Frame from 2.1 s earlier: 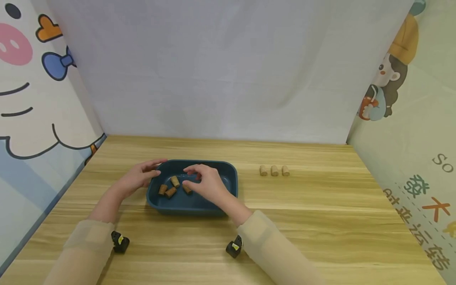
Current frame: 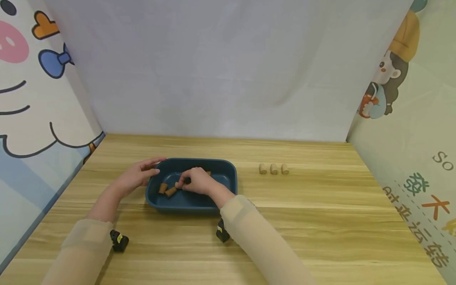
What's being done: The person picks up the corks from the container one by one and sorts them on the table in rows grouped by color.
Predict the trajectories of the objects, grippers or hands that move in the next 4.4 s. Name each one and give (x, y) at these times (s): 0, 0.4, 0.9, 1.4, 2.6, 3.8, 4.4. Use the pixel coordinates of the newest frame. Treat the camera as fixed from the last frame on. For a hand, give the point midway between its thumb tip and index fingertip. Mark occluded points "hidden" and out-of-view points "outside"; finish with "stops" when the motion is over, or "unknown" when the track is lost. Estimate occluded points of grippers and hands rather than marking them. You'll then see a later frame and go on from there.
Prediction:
light tan cork: (178, 185) (179, 186) (179, 181) (188, 177) (215, 165) (260, 156) (283, 156)
right hand: (180, 184) (181, 182) (181, 177) (188, 174) (210, 166) (253, 156) (276, 155)

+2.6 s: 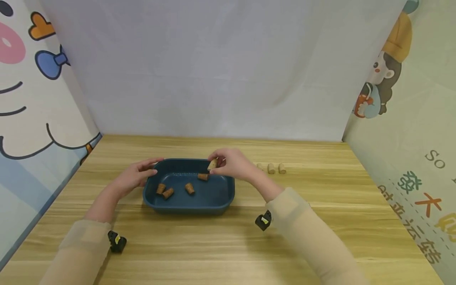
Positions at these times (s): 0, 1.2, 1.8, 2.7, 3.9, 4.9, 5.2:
light tan cork: (212, 165) (257, 155) (280, 155) (292, 166) stops
right hand: (207, 166) (251, 156) (273, 155) (285, 164) (286, 166) (287, 165) (287, 161)

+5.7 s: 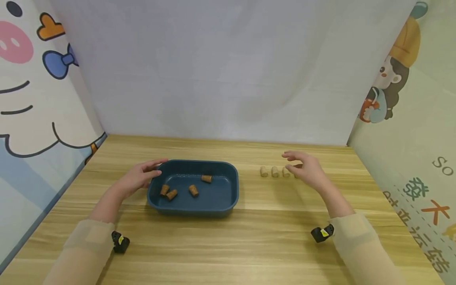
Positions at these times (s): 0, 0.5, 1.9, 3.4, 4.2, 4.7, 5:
brown cork: (193, 190) (193, 190) (193, 190) (192, 190) (196, 186) (202, 180) (210, 177)
right hand: (278, 160) (256, 158) (202, 178) (191, 187) (194, 184) (201, 179) (209, 175)

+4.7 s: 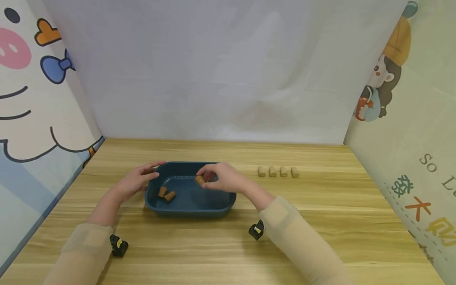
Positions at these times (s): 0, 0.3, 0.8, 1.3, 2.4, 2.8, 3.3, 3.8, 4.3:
brown cork: (200, 180) (208, 178) (226, 176) (244, 175) (263, 181) (262, 186) stops
right hand: (199, 180) (207, 176) (223, 173) (240, 172) (258, 179) (259, 182) (256, 183) stops

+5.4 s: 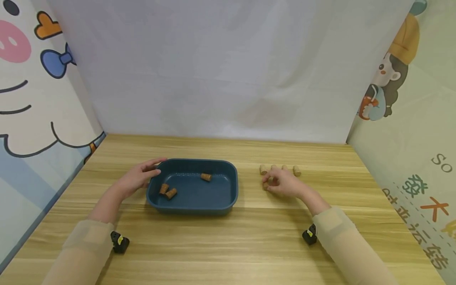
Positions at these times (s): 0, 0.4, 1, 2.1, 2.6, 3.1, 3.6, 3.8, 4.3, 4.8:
right hand: (260, 183) (261, 183) (256, 182) (259, 183) (260, 178) (251, 171) (227, 172) (218, 172) (195, 176) (180, 179)

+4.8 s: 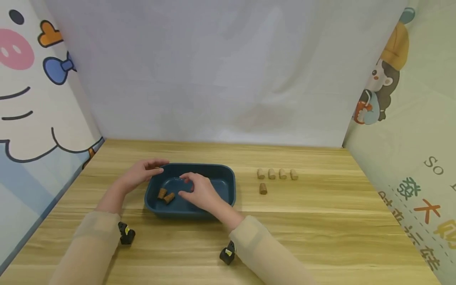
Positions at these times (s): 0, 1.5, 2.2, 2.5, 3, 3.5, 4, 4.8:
brown cork: (169, 198) (170, 198) (173, 197) (178, 195) (187, 190) (204, 187) (225, 179) (264, 176)
right hand: (179, 182) (169, 198) (172, 195) (176, 193) (187, 187) (203, 184) (222, 176) (259, 174)

